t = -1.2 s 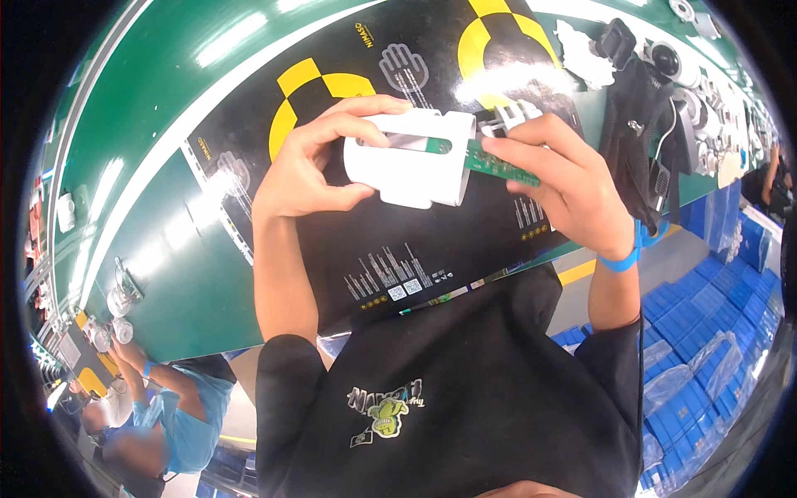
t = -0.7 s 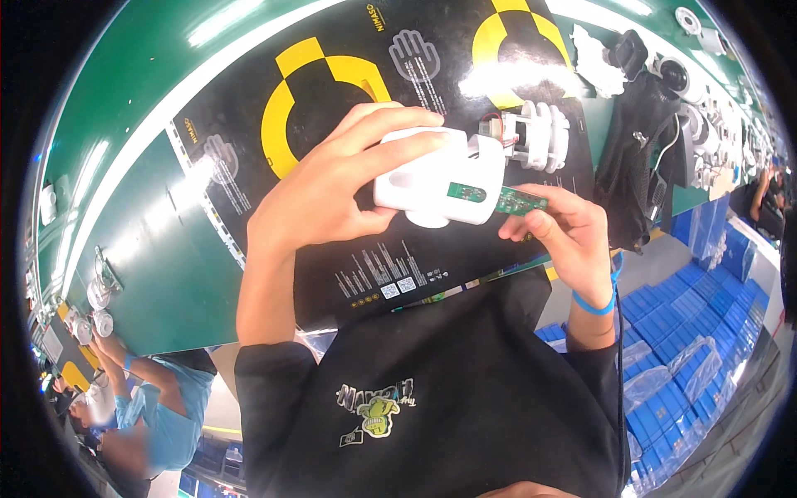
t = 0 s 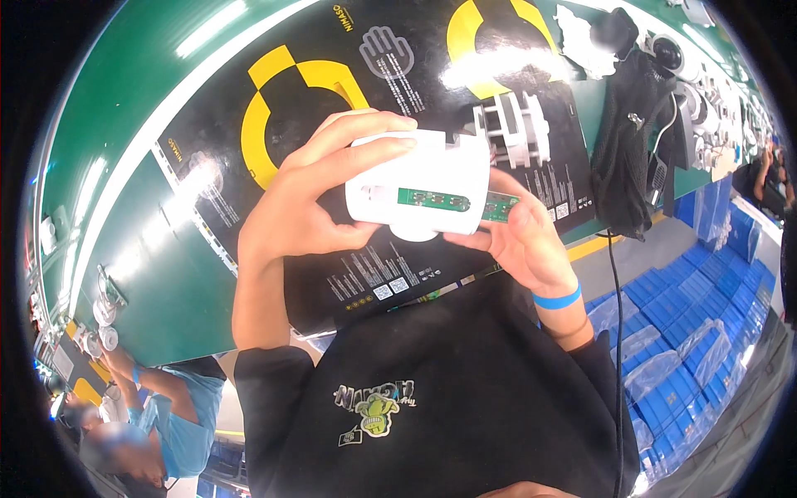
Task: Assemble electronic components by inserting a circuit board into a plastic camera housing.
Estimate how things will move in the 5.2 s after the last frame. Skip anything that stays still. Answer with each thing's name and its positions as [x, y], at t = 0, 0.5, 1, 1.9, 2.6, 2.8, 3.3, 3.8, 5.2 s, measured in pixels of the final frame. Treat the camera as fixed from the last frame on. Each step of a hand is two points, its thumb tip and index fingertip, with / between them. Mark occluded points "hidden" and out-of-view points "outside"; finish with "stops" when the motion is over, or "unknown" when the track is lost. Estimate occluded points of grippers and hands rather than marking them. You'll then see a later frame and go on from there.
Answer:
white cylindrical camera housing: [418, 183] [414, 185] [433, 215] [419, 160] [433, 180] [437, 164] [423, 179] [445, 161] outside
narrow green circuit board: [456, 203] [437, 206] [423, 254] [415, 180] [427, 209] [434, 196] [404, 184] hidden hidden
white round motor base assembly: [512, 129] [512, 129] [528, 205] [526, 206] [533, 192] [530, 167] [526, 175] [459, 148] outside
left hand: [370, 207]/[414, 146] [368, 212]/[411, 155] [397, 259]/[442, 204] [383, 195]/[412, 134] [385, 209]/[420, 155] [394, 200]/[429, 155] [413, 241]/[400, 125] [453, 237]/[490, 86] outside
right hand: [506, 199]/[467, 166] [498, 205]/[450, 173] [476, 248]/[393, 204] [499, 259]/[557, 170] [573, 161]/[518, 169] [552, 131]/[508, 166] [497, 305]/[505, 83] [425, 229]/[495, 62] [411, 176]/[429, 128]

